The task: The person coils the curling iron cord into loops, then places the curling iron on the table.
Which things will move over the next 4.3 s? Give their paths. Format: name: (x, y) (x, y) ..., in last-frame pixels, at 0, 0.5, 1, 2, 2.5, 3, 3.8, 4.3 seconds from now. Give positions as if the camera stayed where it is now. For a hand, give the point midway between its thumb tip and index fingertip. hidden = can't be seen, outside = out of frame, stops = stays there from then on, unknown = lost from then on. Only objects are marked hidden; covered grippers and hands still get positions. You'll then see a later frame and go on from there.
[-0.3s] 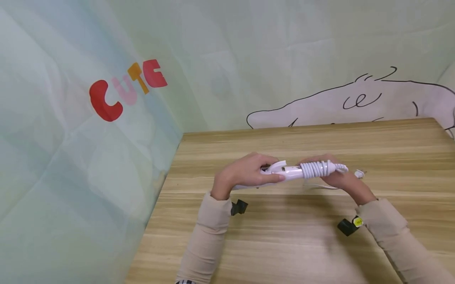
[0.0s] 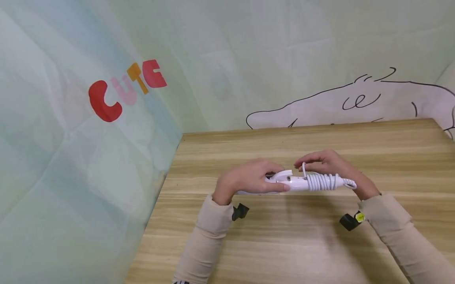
white curling iron with cord: (296, 184) (294, 185) (288, 175) (284, 167) (289, 172) (295, 179) (298, 189) (294, 185)
left hand: (274, 185) (277, 187) (271, 179) (267, 169) (274, 174) (275, 185) (280, 192) (275, 188)
right hand: (290, 165) (295, 164) (293, 170) (285, 181) (289, 176) (299, 173) (300, 168) (296, 174)

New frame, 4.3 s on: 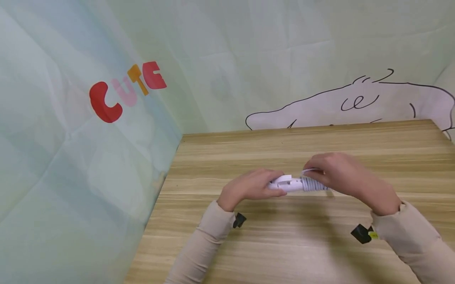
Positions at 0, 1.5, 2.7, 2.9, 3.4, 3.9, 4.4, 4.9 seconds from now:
white curling iron with cord: (292, 185) (288, 172) (294, 180) (294, 182) (296, 189) (293, 180) (284, 169) (285, 168)
left hand: (274, 188) (270, 175) (274, 183) (275, 185) (277, 189) (276, 181) (268, 171) (270, 170)
right hand: (295, 174) (294, 182) (296, 177) (292, 173) (295, 169) (298, 172) (292, 184) (288, 190)

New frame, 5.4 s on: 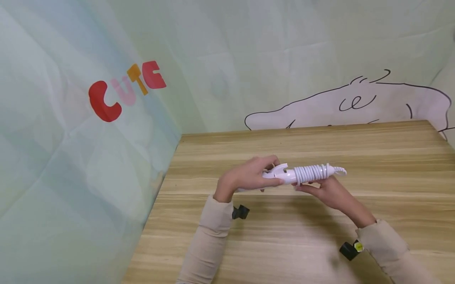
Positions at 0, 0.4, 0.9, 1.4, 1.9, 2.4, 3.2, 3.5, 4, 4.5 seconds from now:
white curling iron with cord: (289, 176) (291, 188) (296, 203) (297, 206) stops
left hand: (272, 178) (275, 190) (279, 204) stops
right hand: (287, 185) (293, 187) (292, 193) stops

